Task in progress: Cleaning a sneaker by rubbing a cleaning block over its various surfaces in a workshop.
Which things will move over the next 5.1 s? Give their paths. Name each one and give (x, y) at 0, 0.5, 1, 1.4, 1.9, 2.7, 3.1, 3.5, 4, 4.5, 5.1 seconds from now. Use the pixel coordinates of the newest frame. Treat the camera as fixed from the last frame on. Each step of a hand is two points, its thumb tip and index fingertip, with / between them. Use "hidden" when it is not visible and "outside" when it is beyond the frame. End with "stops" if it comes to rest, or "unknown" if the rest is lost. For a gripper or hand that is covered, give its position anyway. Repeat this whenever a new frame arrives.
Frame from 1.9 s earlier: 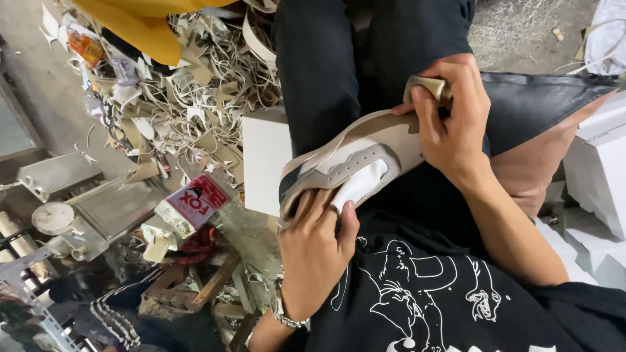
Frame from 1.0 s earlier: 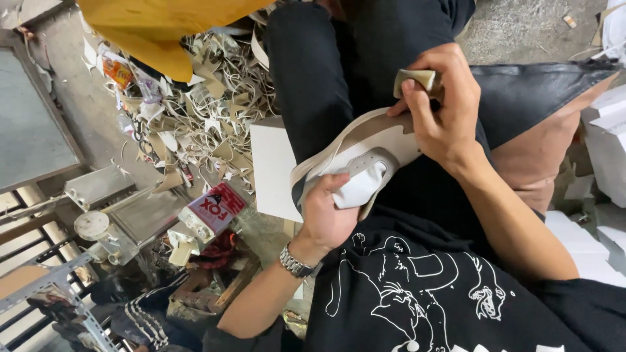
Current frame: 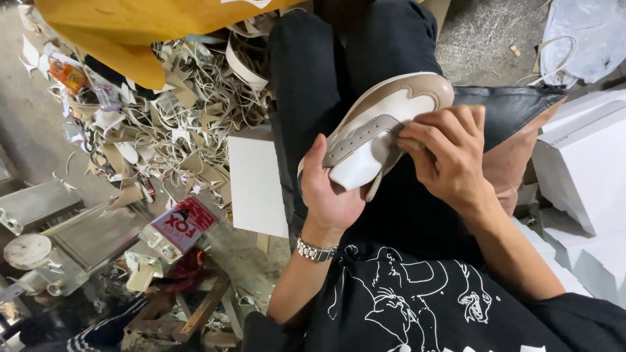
white and beige sneaker with blue heel: (377, 132) (371, 136) (366, 135) (367, 136) (366, 138) (363, 137) (365, 137) (367, 135) (366, 133) (368, 141) (366, 139)
small tan rubber cleaning block: (408, 141) (403, 146) (403, 122) (405, 145) (405, 131) (408, 119) (396, 151) (513, 99) (398, 140) (476, 96) (457, 61)
left hand: (321, 145)/(353, 120) (319, 149)/(354, 129) (323, 144)/(355, 122) (326, 143)/(359, 119) (333, 148)/(357, 122) (338, 143)/(357, 126) (342, 150)/(357, 129) (317, 136)/(345, 121) (329, 145)/(352, 122) (346, 158)/(358, 135) (365, 174)/(355, 148)
right hand: (396, 136)/(400, 131) (390, 142)/(397, 134) (389, 116)/(398, 110) (394, 138)/(402, 134) (391, 127)/(402, 120) (393, 113)/(405, 109) (384, 145)/(394, 142) (510, 94)/(515, 90) (388, 134)/(395, 128) (468, 94)/(471, 92) (448, 61)/(444, 61)

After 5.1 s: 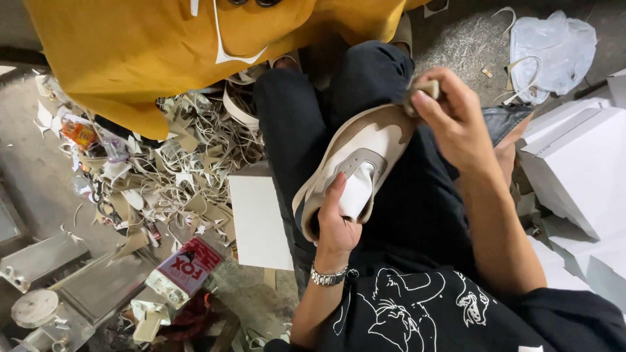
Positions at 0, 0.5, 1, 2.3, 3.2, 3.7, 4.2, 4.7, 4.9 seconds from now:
white and beige sneaker with blue heel: (356, 166) (356, 170) (355, 178) (372, 198) (369, 212) (371, 214) (377, 213) (372, 214) (363, 201)
small tan rubber cleaning block: (424, 94) (407, 87) (426, 96) (401, 192) (425, 173) (427, 178) (452, 163) (442, 173) (449, 132)
left hand: (359, 198)/(346, 175) (350, 188)/(352, 172) (365, 199)/(363, 173) (432, 242)/(421, 207) (432, 259)/(403, 244) (439, 263)/(407, 220) (433, 257)/(405, 222) (442, 255)/(398, 195) (408, 239)/(395, 219)
right hand: (416, 95)/(413, 95) (385, 92)/(395, 82) (411, 96)/(418, 87) (389, 185)/(396, 184) (415, 162)/(416, 167) (416, 174)/(418, 173) (444, 154)/(439, 163) (436, 164)/(431, 167) (446, 132)/(441, 134)

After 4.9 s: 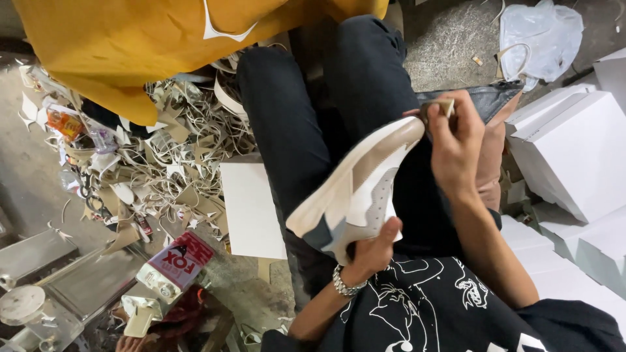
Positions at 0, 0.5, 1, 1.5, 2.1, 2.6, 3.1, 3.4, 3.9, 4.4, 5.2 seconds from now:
white and beige sneaker with blue heel: (357, 188) (351, 171) (352, 167) (352, 164) (348, 165) (347, 164) (349, 162) (349, 165) stops
small tan rubber cleaning block: (439, 109) (409, 127) (409, 119) (409, 115) (406, 108) (412, 128) (402, 106) (410, 127) (391, 99) (409, 115) (408, 131)
left hand: (402, 224)/(389, 206) (325, 190)/(338, 171) (330, 167)/(357, 154) (335, 177)/(344, 161) (348, 173)/(356, 161) (343, 171)/(349, 155) (341, 164)/(356, 161) (343, 172)/(351, 160) (354, 175)/(360, 166) (353, 178)/(359, 171) (348, 176)/(352, 165)
right hand: (437, 109)/(431, 112) (400, 123)/(403, 118) (395, 121)/(405, 113) (391, 117)/(396, 111) (390, 113)/(392, 106) (393, 130)/(395, 124) (388, 108)/(393, 104) (390, 125)/(394, 120) (376, 100)/(380, 100) (391, 118)/(394, 110) (388, 133)/(394, 126)

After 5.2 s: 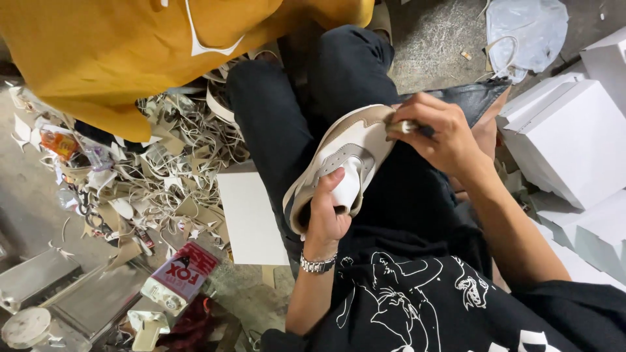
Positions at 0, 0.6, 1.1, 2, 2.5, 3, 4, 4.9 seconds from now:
white and beige sneaker with blue heel: (342, 164) (345, 163) (344, 163) (343, 167) (345, 164) (344, 158) (343, 158) (349, 175)
small tan rubber cleaning block: (403, 127) (394, 109) (408, 121) (400, 115) (434, 76) (398, 87) (448, 83) (438, 102)
left hand: (344, 173)/(348, 162) (320, 172)/(333, 160) (341, 174)/(331, 148) (357, 194)/(329, 163) (343, 194)/(315, 164) (325, 184)/(314, 160) (338, 198)/(283, 177) (336, 203)/(342, 187)
right hand: (383, 130)/(389, 122) (377, 110)/(381, 107) (390, 120)/(398, 110) (383, 113)/(392, 106) (427, 70)/(426, 76) (382, 85)/(388, 84) (436, 77)/(444, 80) (438, 102)/(431, 107)

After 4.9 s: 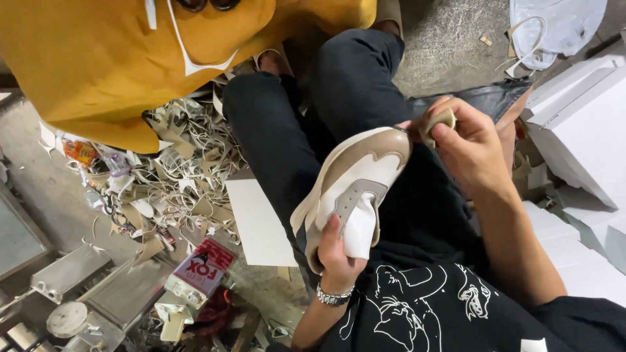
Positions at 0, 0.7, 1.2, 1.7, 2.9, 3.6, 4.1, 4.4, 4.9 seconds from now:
white and beige sneaker with blue heel: (352, 191) (361, 219) (362, 219) (351, 212) (332, 215) stops
small tan rubber cleaning block: (437, 125) (372, 200) (410, 177) (441, 188) (339, 197) (357, 200) (337, 196) (343, 197) (346, 198)
left hand: (338, 220)/(345, 202) (435, 252)/(411, 208) (417, 238)/(415, 199) (379, 249)/(392, 239) (360, 224)/(372, 210) (360, 219)/(371, 221) (359, 221)/(371, 220) (361, 218)/(373, 215) (364, 218)/(372, 222)
right hand: (437, 127)/(431, 129) (381, 178)/(377, 188) (385, 185)/(397, 184) (435, 192)/(429, 188) (341, 195)/(338, 195) (354, 196)/(353, 195) (337, 197)/(336, 193) (349, 193)/(346, 192) (348, 199)/(345, 193)

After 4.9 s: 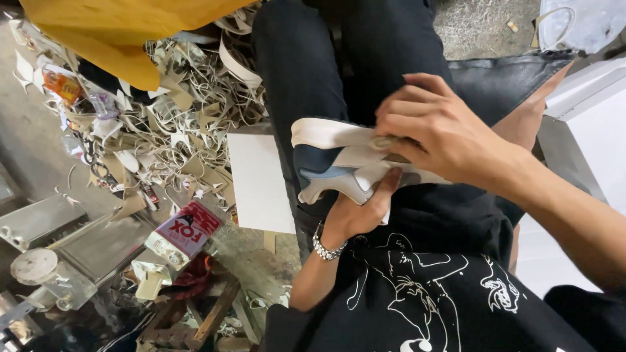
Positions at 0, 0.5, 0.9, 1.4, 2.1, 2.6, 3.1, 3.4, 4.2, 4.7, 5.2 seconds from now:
white and beige sneaker with blue heel: (362, 163) (368, 163) (369, 164) (377, 188) (382, 189) (381, 182) (377, 182) (376, 187) (377, 229) stops
small tan rubber cleaning block: (382, 143) (425, 149) (427, 155) (492, 133) (432, 170) (447, 187) (423, 174) (431, 186) (452, 207) (440, 208) (451, 206)
left hand: (397, 168)/(401, 176) (394, 171)/(402, 169) (399, 169)/(390, 194) (398, 225)/(397, 236) (389, 214)/(400, 200) (405, 198)/(408, 187) (402, 200)/(407, 197) (397, 214)/(400, 191) (405, 242)/(405, 232) (414, 244)/(407, 236) (416, 249)/(414, 236)
right hand: (385, 144)/(381, 138) (417, 150)/(412, 143) (421, 154)/(416, 149) (482, 147)/(485, 143) (422, 177)/(431, 176) (435, 193)/(438, 187) (418, 180)/(424, 179) (423, 189)/(428, 185) (438, 205)/(448, 206) (427, 202)/(442, 208) (436, 201)/(451, 212)

